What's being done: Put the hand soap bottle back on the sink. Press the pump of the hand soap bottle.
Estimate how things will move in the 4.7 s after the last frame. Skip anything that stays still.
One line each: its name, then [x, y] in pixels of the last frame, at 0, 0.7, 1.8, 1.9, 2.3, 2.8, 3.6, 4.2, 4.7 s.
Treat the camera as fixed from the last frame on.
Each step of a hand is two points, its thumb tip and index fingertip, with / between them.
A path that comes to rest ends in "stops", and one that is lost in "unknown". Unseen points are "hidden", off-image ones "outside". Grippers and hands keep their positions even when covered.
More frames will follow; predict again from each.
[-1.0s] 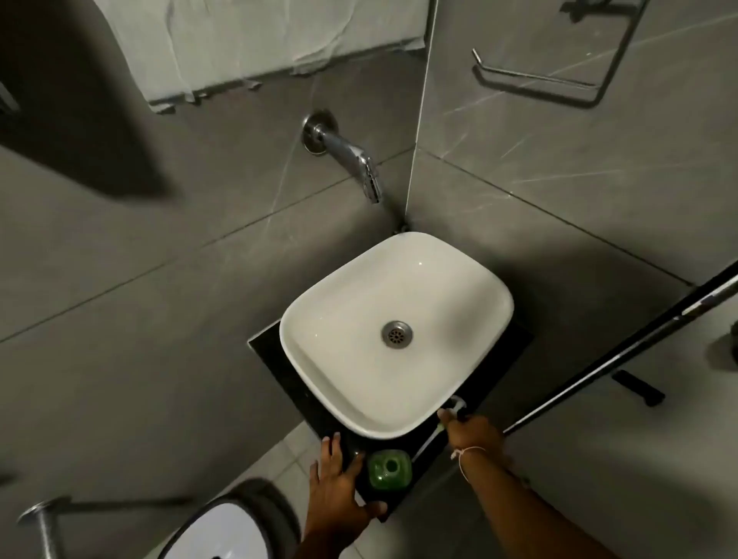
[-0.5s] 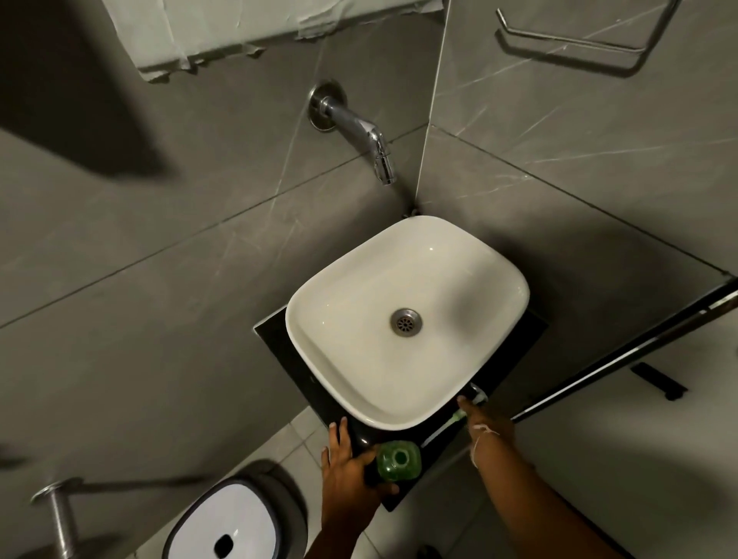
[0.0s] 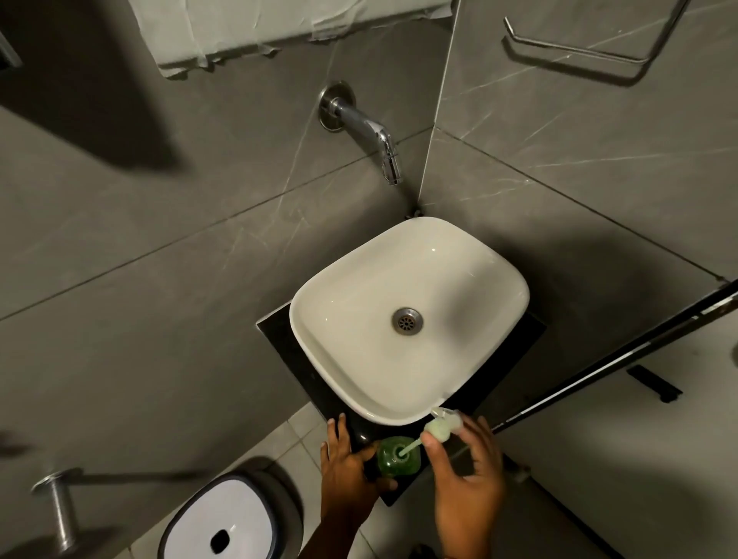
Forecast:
white soap pump with dip tube: [439, 428] [402, 451] stops
left hand: [399, 485]/[390, 439] [396, 480]/[385, 444] [391, 479]/[379, 459] [395, 480]/[380, 454] [392, 480]/[378, 451] [393, 478]/[379, 453] [397, 482]/[379, 450] [387, 479]/[378, 463] [396, 476]/[379, 451]
right hand: [415, 437]/[437, 426] [390, 464]/[402, 438] [374, 458]/[407, 451] [378, 464]/[397, 435] [384, 468]/[395, 438] [383, 463]/[401, 450] [385, 465]/[393, 441] [373, 463]/[405, 455] [390, 468]/[402, 438]

